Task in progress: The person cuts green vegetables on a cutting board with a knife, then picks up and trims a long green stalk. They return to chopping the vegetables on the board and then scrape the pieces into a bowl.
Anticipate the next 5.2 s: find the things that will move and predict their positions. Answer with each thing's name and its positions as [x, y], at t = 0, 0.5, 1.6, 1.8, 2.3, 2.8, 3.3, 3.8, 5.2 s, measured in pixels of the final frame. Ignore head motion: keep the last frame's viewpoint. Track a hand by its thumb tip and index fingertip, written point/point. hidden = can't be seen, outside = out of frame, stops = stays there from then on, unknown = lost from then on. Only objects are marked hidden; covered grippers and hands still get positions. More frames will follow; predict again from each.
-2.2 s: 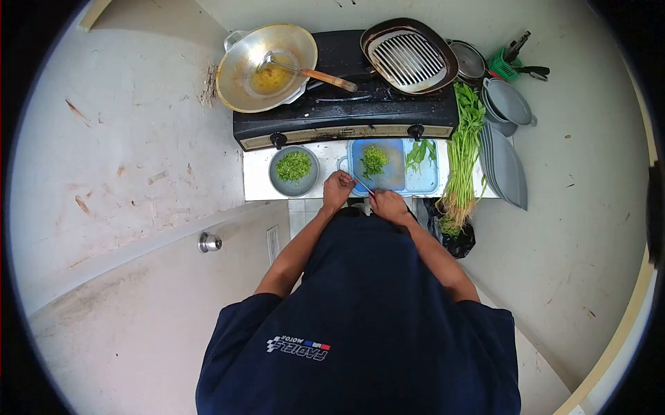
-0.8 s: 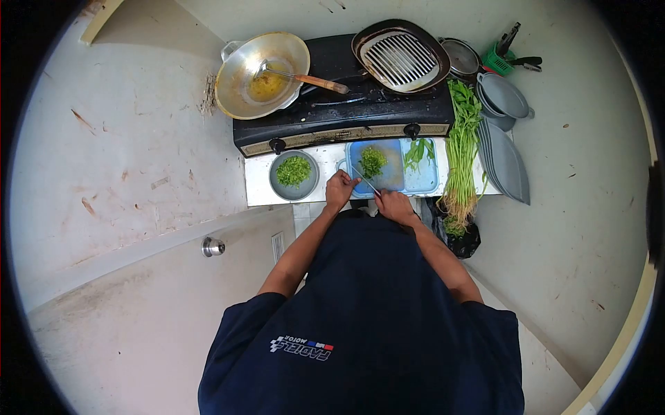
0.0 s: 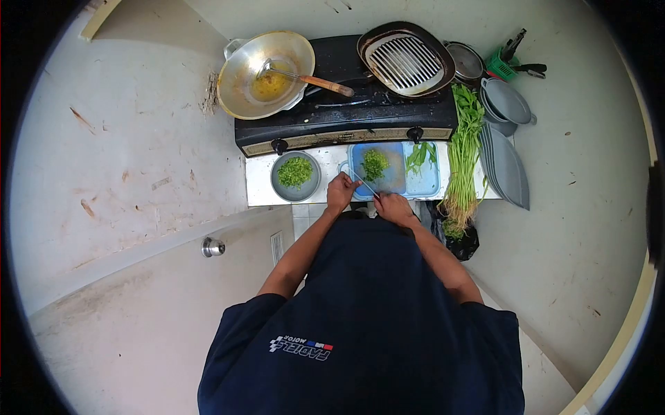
left hand: [361, 182]/[349, 184] [360, 182]/[349, 185] [360, 183]/[349, 185] [360, 182]/[349, 186] [359, 183]/[350, 183] [357, 185]/[356, 183] [360, 190]/[360, 185] [358, 196]/[361, 184] [350, 199]/[362, 185]

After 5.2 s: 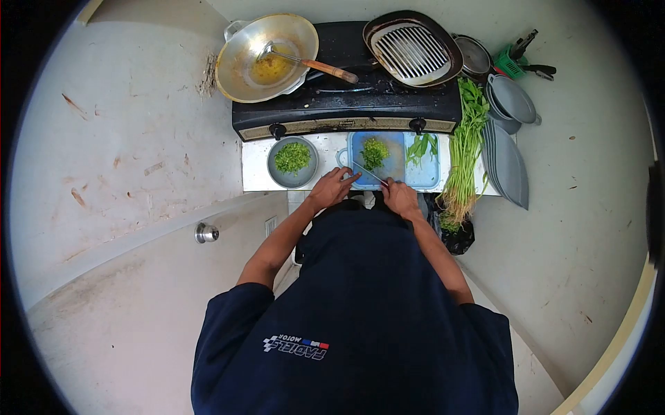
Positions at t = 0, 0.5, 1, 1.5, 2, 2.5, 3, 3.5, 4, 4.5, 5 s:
red-handled kitchen knife: [373, 175] [371, 178] [371, 179] [368, 178] [369, 177] [368, 179] [366, 178] [377, 164] [390, 164] [392, 169] [437, 184]
left hand: [348, 188]/[361, 174] [348, 188]/[361, 175] [353, 190]/[358, 175] [352, 189]/[358, 175] [347, 190]/[359, 173] [346, 191]/[358, 173] [349, 188]/[355, 173] [346, 180]/[351, 170] [368, 173]/[376, 153] [365, 169]/[368, 150] [404, 163]/[409, 154]
right hand: [383, 187]/[389, 185] [379, 187]/[386, 185] [379, 190]/[385, 189] [376, 188]/[383, 188] [376, 188]/[383, 188] [376, 189]/[383, 188] [374, 190]/[382, 189] [385, 178]/[391, 177] [392, 171]/[398, 169] [406, 183]/[411, 179] [436, 197]/[436, 200]

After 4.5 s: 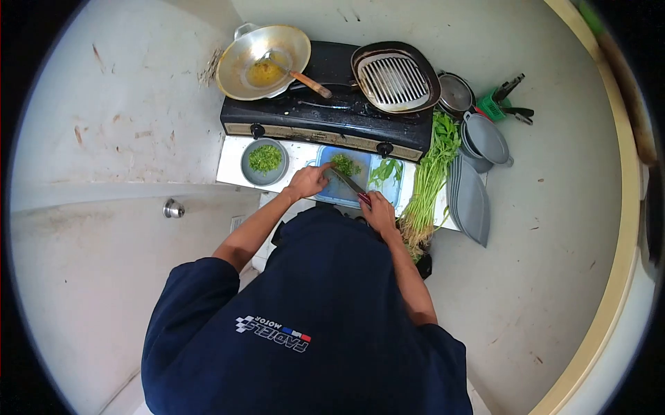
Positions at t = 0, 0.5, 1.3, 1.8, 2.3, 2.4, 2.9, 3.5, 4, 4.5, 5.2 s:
red-handled kitchen knife: [351, 185] [393, 207] [396, 211] [401, 210] [410, 212] [410, 212] [413, 206] [419, 186] [398, 170] [375, 172] [348, 136]
green leafy sprig: [383, 171] [383, 171] [383, 171] [383, 171] [392, 166] [393, 166] [394, 171] [386, 177] [374, 203] [356, 213] [337, 172]
left hand: [326, 180]/[333, 164] [364, 180]/[370, 174] [379, 180]/[379, 172] [381, 182]/[385, 178] [379, 183]/[385, 184] [384, 184]/[388, 184] [403, 176]/[404, 173] [396, 168]/[398, 165] [384, 196]/[385, 195] [359, 205]/[360, 204] [328, 161]/[331, 163]
right hand: [361, 200]/[367, 197] [390, 219]/[390, 223] [391, 223]/[391, 224] [396, 220]/[397, 221] [406, 221]/[405, 221] [407, 220]/[406, 221] [408, 214]/[408, 214] [412, 197]/[412, 196] [388, 189]/[388, 191] [366, 192]/[366, 194] [334, 152]/[334, 156]

